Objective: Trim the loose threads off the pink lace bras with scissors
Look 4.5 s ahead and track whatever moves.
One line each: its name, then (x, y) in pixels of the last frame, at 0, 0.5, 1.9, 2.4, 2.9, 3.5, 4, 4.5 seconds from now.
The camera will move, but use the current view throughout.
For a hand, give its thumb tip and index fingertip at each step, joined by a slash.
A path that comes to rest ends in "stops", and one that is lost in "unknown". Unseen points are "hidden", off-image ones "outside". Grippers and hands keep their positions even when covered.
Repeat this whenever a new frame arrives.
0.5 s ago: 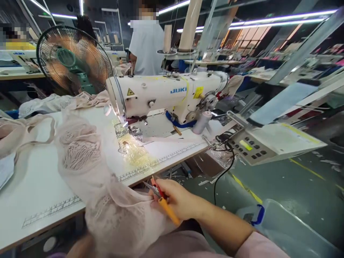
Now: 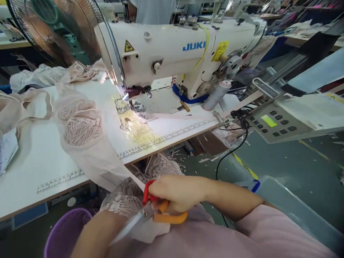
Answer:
scissors with red and yellow handles: (150, 211) (140, 182) (134, 180) (168, 199) (160, 204) (162, 190) (183, 185) (187, 160)
pink lace bra: (132, 211) (122, 220) (142, 209) (141, 205) (141, 209) (142, 200) (142, 206) (146, 199)
pink lace bra: (83, 128) (98, 136) stops
left hand: (122, 227)/(127, 223) (98, 226)/(99, 234) (140, 190)/(138, 186) (136, 188)/(134, 193) (139, 190)/(134, 196) (147, 199)/(147, 202) (117, 209)/(123, 205) (130, 203)/(134, 206)
right hand: (161, 212)/(158, 208) (149, 188)/(152, 180) (144, 189)/(148, 180) (170, 227)/(175, 203) (156, 226)/(166, 212) (152, 207)/(167, 192) (174, 190)/(186, 185) (182, 163)/(191, 167)

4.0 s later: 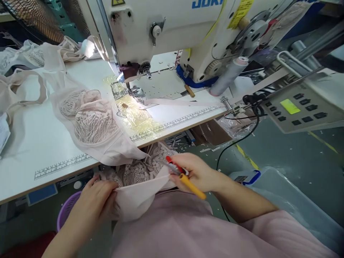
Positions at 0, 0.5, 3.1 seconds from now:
scissors with red and yellow handles: (181, 175) (187, 148) (165, 173)
pink lace bra: (137, 193) (141, 187) (138, 197)
left hand: (113, 195)/(120, 191) (125, 190)/(129, 193) (120, 186)/(112, 172)
right hand: (171, 179)/(184, 175) (181, 152)/(190, 156) (153, 184)/(153, 175)

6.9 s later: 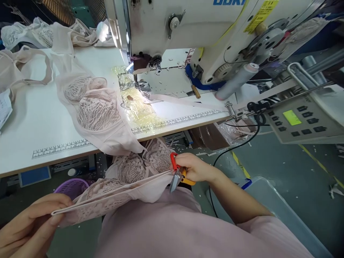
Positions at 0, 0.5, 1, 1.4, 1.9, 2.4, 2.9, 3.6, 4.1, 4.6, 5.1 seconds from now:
scissors with red and yellow handles: (177, 174) (185, 165) (189, 164) (145, 170) (128, 187) (140, 192) (144, 187) (146, 196) (151, 195) (165, 177) (154, 154)
pink lace bra: (121, 195) (139, 188) (136, 186) (120, 181) (104, 183) (113, 186) (111, 181) (102, 195) (105, 191) (133, 185) (146, 186)
right hand: (175, 171)/(180, 175) (174, 167)/(181, 165) (184, 163)/(191, 167) (148, 168)/(144, 166) (129, 188)/(137, 182) (139, 192)/(143, 189) (135, 186)/(135, 181) (140, 191)/(141, 193) (145, 185)/(144, 187) (153, 184)/(162, 179) (138, 167)/(149, 157)

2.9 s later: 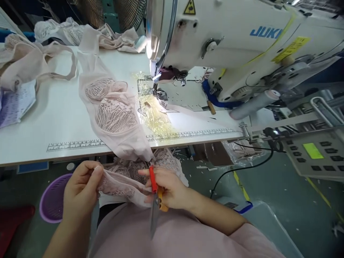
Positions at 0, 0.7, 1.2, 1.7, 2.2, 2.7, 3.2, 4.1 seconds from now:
scissors with red and yellow handles: (156, 198) (157, 208) (164, 208) (176, 190) (177, 168) (179, 164) (175, 176) (168, 177)
pink lace bra: (123, 187) (115, 201) (117, 197) (142, 193) (167, 200) (159, 197) (149, 196) (140, 192)
left hand: (102, 167)/(99, 171) (82, 194)/(83, 194) unknown
right hand: (146, 195)/(147, 190) (150, 202)/(152, 205) (158, 197)/(157, 199) (164, 195)/(173, 191) (160, 179)/(169, 169) (156, 174)/(162, 165) (167, 195)/(174, 181) (162, 194)/(174, 183)

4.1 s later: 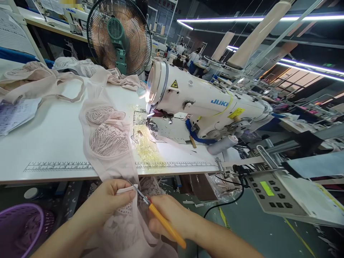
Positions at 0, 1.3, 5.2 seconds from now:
scissors with red and yellow handles: (154, 209) (155, 208) (110, 211)
pink lace bra: (124, 226) (125, 227) (86, 224)
left hand: (138, 190)/(130, 200) (137, 191)/(127, 202) (80, 192)/(72, 195)
right hand: (146, 229)/(159, 218) (145, 216)/(158, 214) (120, 213)/(112, 205)

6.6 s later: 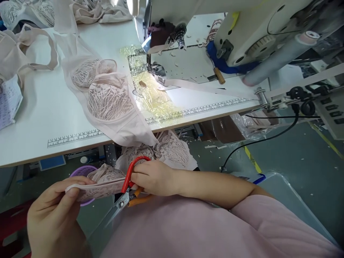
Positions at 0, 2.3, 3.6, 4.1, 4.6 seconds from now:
scissors with red and yellow handles: (126, 197) (141, 181) (176, 169) (191, 163) (178, 161)
pink lace bra: (102, 186) (114, 171) (138, 178) (146, 179) (146, 176)
left hand: (80, 187)/(79, 187) (111, 190)/(112, 176) (132, 182)/(130, 186) (130, 188)/(127, 190) (122, 166)/(116, 174)
right hand: (132, 184)/(131, 182) (149, 187)/(157, 177) (184, 166)/(185, 166) (187, 165)/(190, 164) (173, 165)/(184, 162)

